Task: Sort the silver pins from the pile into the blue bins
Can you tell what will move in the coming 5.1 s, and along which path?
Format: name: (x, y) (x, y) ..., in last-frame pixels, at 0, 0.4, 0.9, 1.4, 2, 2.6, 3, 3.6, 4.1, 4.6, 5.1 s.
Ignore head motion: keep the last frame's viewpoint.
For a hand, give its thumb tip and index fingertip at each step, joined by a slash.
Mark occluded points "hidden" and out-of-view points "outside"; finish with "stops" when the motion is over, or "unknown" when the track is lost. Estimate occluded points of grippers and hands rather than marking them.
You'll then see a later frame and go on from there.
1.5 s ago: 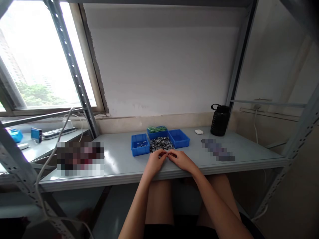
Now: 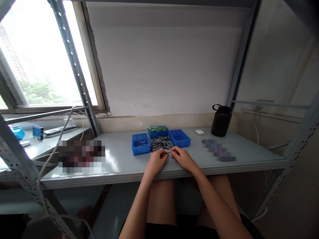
right hand: (171, 151)/(170, 155) (171, 150)/(171, 154) (170, 150)/(171, 154) (170, 150)/(171, 155) (172, 151)/(170, 148) (171, 153)/(167, 151) (171, 153)/(166, 151) (173, 150)/(171, 143) (175, 149)/(178, 138) (173, 150)/(175, 139) (171, 152)/(172, 149)

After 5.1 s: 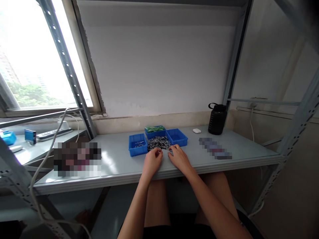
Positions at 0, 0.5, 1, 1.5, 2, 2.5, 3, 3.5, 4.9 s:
right hand: (168, 152)/(169, 149) (168, 153)/(169, 152) (167, 152)/(166, 151) (167, 153)/(163, 154) (166, 151)/(166, 152) (168, 151)/(167, 150) (166, 154)/(164, 157) (168, 152)/(165, 151) (168, 149)/(168, 152)

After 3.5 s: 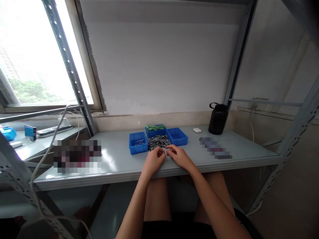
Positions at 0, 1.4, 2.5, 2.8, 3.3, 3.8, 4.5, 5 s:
right hand: (167, 151)/(165, 149) (168, 148)/(168, 151) (165, 152)/(167, 157) (165, 152)/(167, 156) (167, 152)/(165, 152) (168, 151)/(166, 154) stops

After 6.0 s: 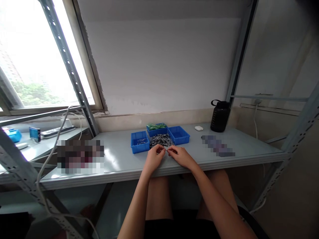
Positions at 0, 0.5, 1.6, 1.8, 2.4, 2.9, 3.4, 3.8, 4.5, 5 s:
small silver pin: (166, 149) (167, 148) (168, 148) (168, 149) (173, 157) (185, 167) (188, 173) (179, 167) (182, 178) (189, 165)
left hand: (166, 149)/(166, 151) (166, 151)/(168, 153) (167, 151)/(169, 154) (166, 152)/(170, 154) (171, 158)/(172, 156) (182, 169)/(184, 166) (188, 178)/(189, 172) (179, 169)/(180, 166) (182, 181)/(186, 179) (194, 198)/(193, 166)
right hand: (169, 151)/(167, 155) (170, 148)/(169, 153) (168, 149)/(170, 154) (168, 149)/(170, 155) (177, 159)/(176, 164) (190, 169)/(186, 172) (194, 178)/(190, 183) (200, 182)/(193, 171) (197, 215)/(188, 179) (199, 209)/(195, 170)

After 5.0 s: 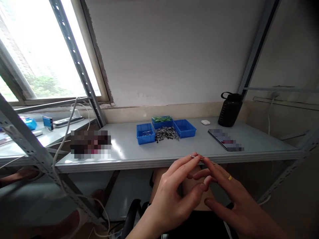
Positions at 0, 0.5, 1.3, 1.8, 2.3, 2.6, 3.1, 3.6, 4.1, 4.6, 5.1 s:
small silver pin: (196, 156) (199, 165) (203, 180) (200, 179) (209, 189) (198, 181) (164, 149) hidden hidden hidden hidden
left hand: (201, 188)/(202, 157) (192, 181)/(196, 159) (201, 184)/(203, 174) (200, 184)/(202, 184) (208, 195)/(209, 195) (201, 184)/(204, 182) (162, 148)/(164, 148) (144, 128)/(142, 126) (168, 140)/(167, 136) (171, 135)/(170, 132) (174, 129)/(172, 126)
right hand: (204, 198)/(203, 161) (210, 189)/(200, 167) (208, 184)/(201, 183) (208, 185)/(202, 186) (214, 186)/(207, 177) (211, 182)/(203, 181) (207, 172)/(199, 164) (207, 171)/(199, 168) (204, 173)/(197, 170) (205, 173)/(197, 171) (206, 171)/(198, 169)

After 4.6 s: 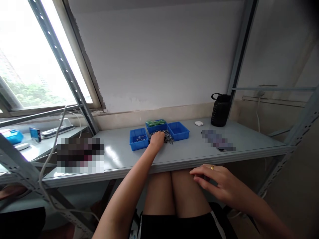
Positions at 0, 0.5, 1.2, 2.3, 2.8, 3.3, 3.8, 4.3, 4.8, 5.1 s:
dark metal pin: hidden hidden (196, 179) (196, 193) (195, 195) (200, 198) (199, 192) (197, 191) (197, 191) (208, 201)
left hand: (166, 140)/(164, 136) (167, 133)/(166, 130) (199, 187)/(194, 185) (189, 199)/(195, 198) (188, 202)/(193, 200) (193, 205)/(200, 207) (190, 195)/(194, 198) (192, 195)/(194, 194) (190, 198)/(195, 200) (204, 208)/(207, 208)
right hand: (197, 179)/(190, 177) (198, 176)/(191, 174) (201, 181)/(192, 181) (204, 197)/(195, 192) (205, 196)/(196, 193) (207, 196)/(197, 196) (203, 197)/(197, 192) (201, 194)/(194, 192) (204, 193)/(196, 190) (203, 203)/(196, 203)

